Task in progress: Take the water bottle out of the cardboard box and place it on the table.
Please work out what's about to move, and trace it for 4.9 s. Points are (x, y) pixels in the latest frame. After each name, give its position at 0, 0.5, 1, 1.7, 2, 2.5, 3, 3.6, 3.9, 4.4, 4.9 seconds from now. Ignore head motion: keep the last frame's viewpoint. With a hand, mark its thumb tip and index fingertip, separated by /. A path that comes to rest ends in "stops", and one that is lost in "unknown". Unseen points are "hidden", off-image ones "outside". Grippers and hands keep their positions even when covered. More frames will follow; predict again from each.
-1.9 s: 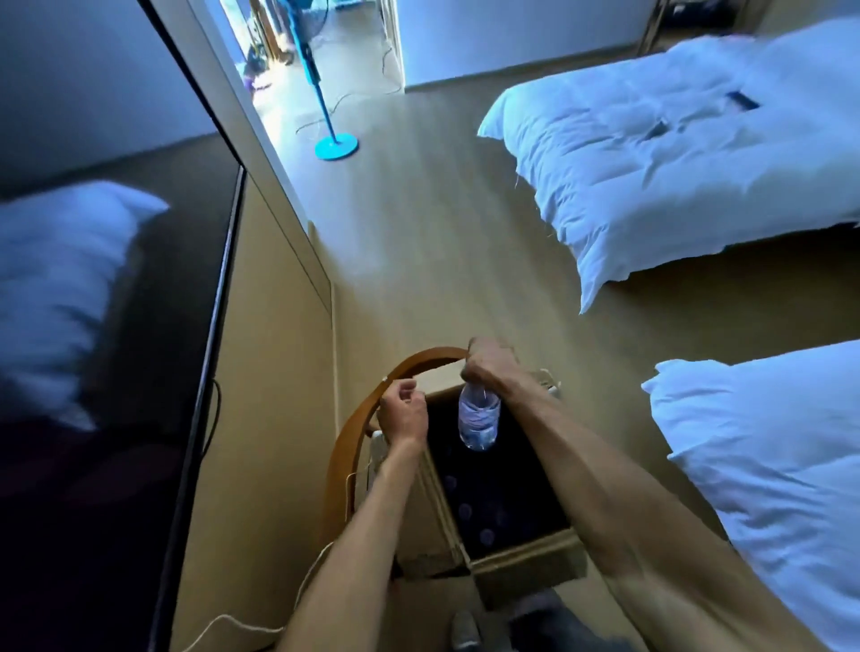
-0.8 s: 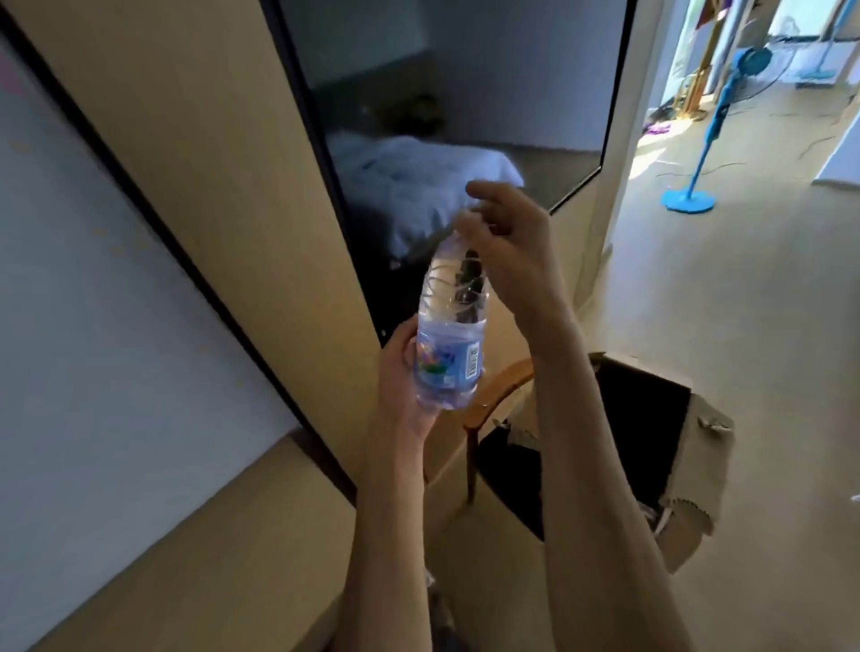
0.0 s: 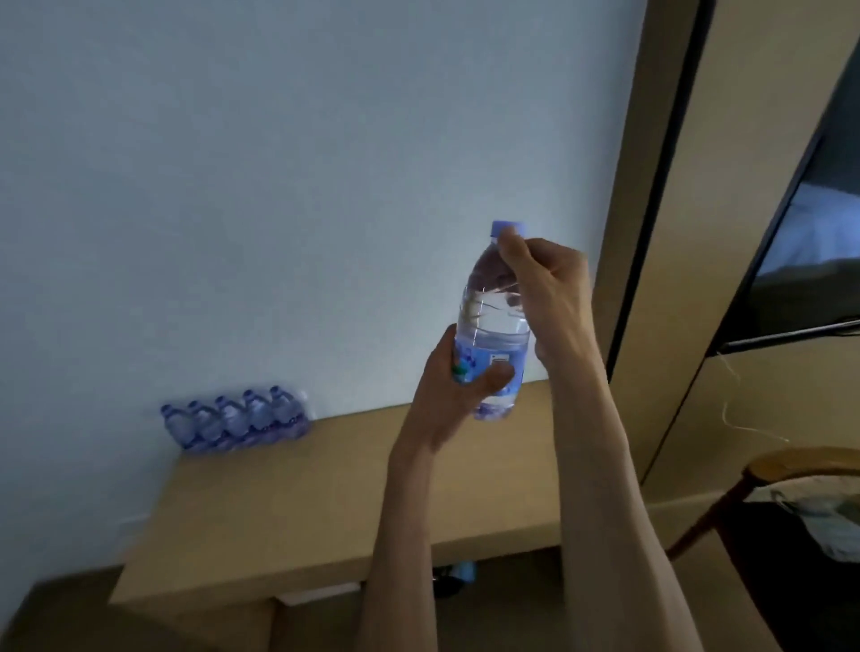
clear water bottle with blue cap and label: (493, 327) (377, 338) (413, 315) (426, 300) (411, 305) (353, 369) (290, 392) (266, 443) (281, 421) (296, 424) (297, 419)
left hand: (511, 360)/(498, 335) (388, 386)/(398, 346) (434, 369)/(421, 328) (432, 341)/(441, 328) (432, 349)/(415, 326) (395, 417)/(367, 394) (312, 438)/(296, 413) (255, 473)/(254, 451) (265, 434)/(263, 424) (266, 419)/(274, 410) (236, 415)/(238, 408)
right hand: (507, 234)/(486, 270) (370, 241)/(336, 268) (361, 217)/(387, 243) (381, 198)/(394, 215) (378, 219)/(385, 228) (317, 342)/(340, 325) (236, 363)/(263, 354) (220, 418)/(234, 413) (249, 393)/(260, 390) (276, 403)/(282, 401) (285, 402)/(282, 399)

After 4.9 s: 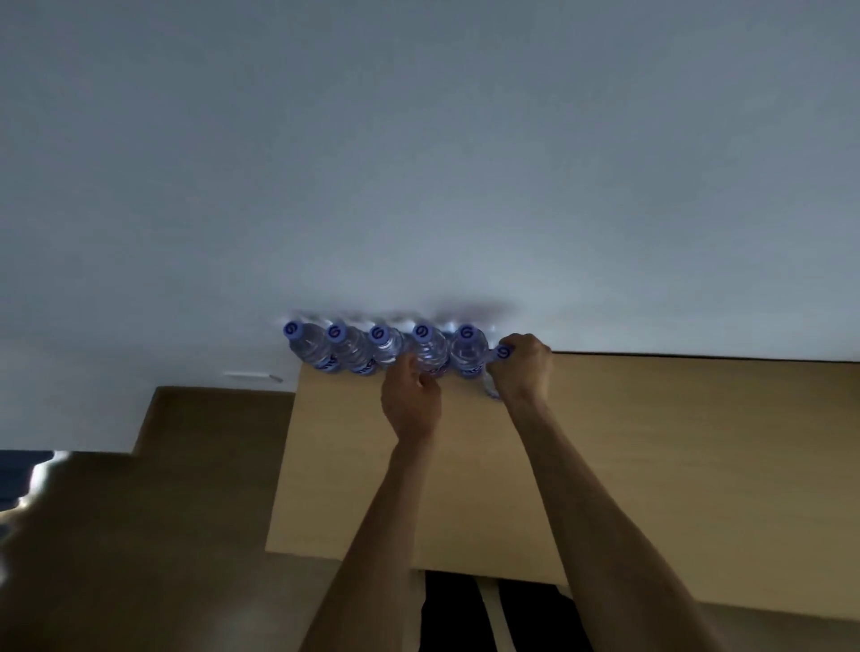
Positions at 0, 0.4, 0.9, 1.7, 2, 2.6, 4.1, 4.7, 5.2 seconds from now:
clear water bottle with blue cap and label: (497, 375) (503, 363) (503, 359) (504, 357) (504, 357) (504, 357) hidden hidden hidden
left hand: (421, 379)/(420, 362) (426, 335)/(425, 332) (420, 343)/(422, 349) (421, 318)/(420, 303) (462, 305)/(461, 287) (781, 432)/(781, 401) outside outside outside
right hand: (505, 374)/(502, 370) (512, 353)/(508, 344) (512, 348)/(507, 337) (527, 335)/(520, 310) (540, 321)/(533, 294) outside/(854, 416) outside outside outside

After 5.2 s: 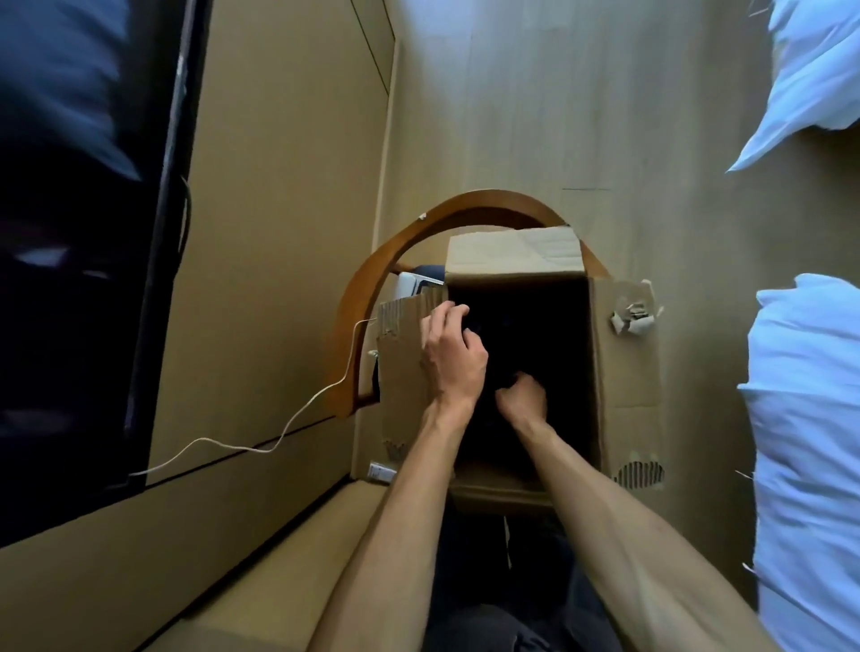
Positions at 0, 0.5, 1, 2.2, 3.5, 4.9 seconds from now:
left hand: (464, 325)/(464, 304) (488, 320)/(497, 304) (492, 332)/(500, 319) (414, 388)/(427, 379) unknown
right hand: (504, 390)/(509, 381) (499, 387)/(503, 394) (533, 391)/(540, 387) (506, 400)/(504, 376) unknown

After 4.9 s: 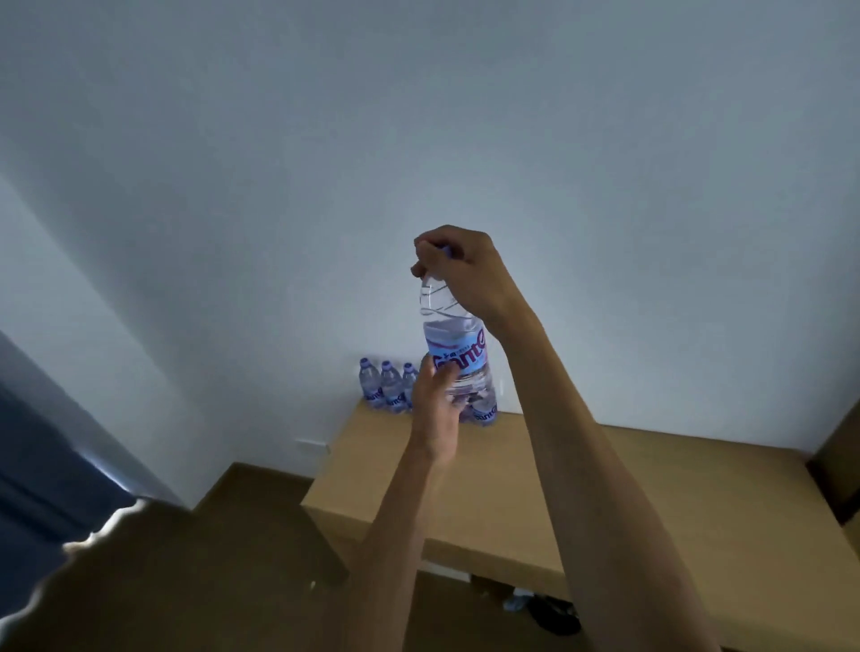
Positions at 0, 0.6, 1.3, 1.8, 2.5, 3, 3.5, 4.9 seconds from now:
clear water bottle with blue cap and label: (453, 329) (381, 283) (301, 262) (312, 270) (347, 351) (347, 388) (352, 392) (354, 398)
left hand: (456, 363)/(458, 352) (365, 300)/(393, 300) (302, 284)/(330, 292) (318, 287)/(339, 295) (340, 361)/(346, 369) (334, 376)/(336, 371) (349, 389)/(353, 368) (372, 388)/(374, 358)
right hand: (426, 252)/(419, 257) (370, 204)/(368, 223) (267, 206)/(278, 221) (281, 232)/(290, 238) (327, 323)/(335, 321) (347, 374)/(355, 370) (350, 375)/(351, 377) (382, 368)/(385, 365)

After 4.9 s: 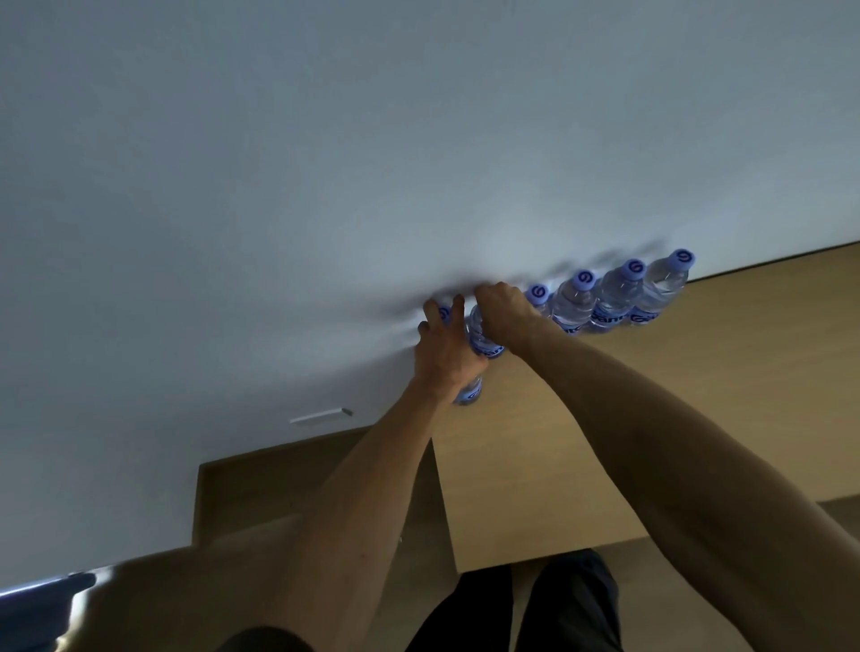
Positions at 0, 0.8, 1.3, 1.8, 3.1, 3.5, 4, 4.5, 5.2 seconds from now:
clear water bottle with blue cap and label: (468, 387) (468, 387) (463, 370) stops
left hand: (491, 357)/(457, 298) (487, 350)/(460, 318) (484, 392)/(447, 362) (489, 357)/(434, 302) (551, 306)/(540, 283) (541, 299)/(541, 272) (596, 298)/(586, 264) (601, 287)/(580, 265) (522, 304)/(506, 288)
right hand: (490, 312)/(486, 304) (493, 324)/(491, 312) (491, 306)/(487, 293) (490, 313)/(487, 297) (602, 276)/(586, 264) (601, 274)/(588, 267) (646, 269)/(630, 258) (673, 282)/(654, 257) (635, 282)/(612, 253)

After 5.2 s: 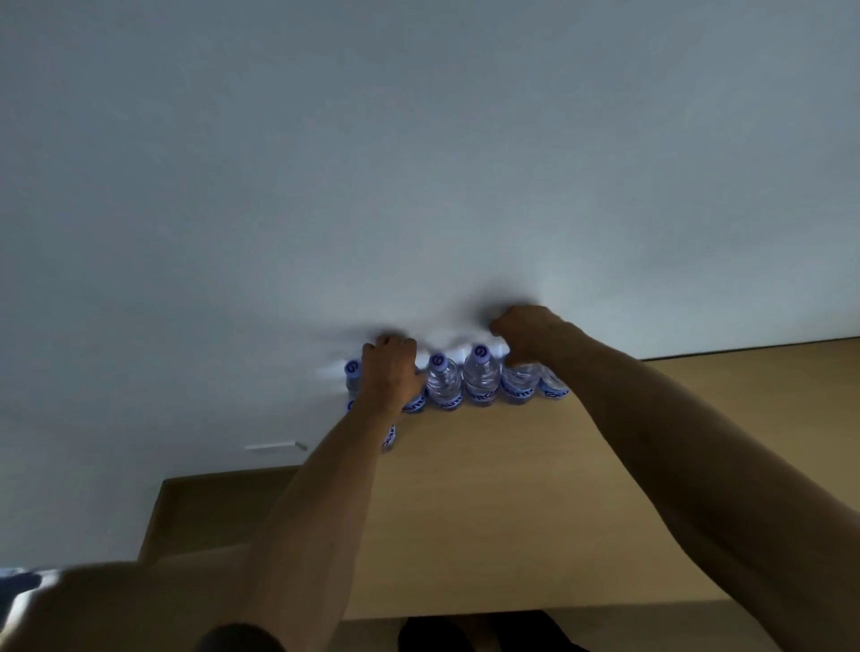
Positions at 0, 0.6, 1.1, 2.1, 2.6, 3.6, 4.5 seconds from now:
left hand: (417, 367)/(407, 352) (431, 359)/(437, 347) (359, 378)/(351, 362) (383, 335)/(381, 330) (657, 390)/(650, 386) unknown
right hand: (511, 361)/(500, 333) (481, 348)/(470, 345) (415, 366)/(400, 353) (404, 343)/(414, 334) (751, 452)/(751, 441) unknown

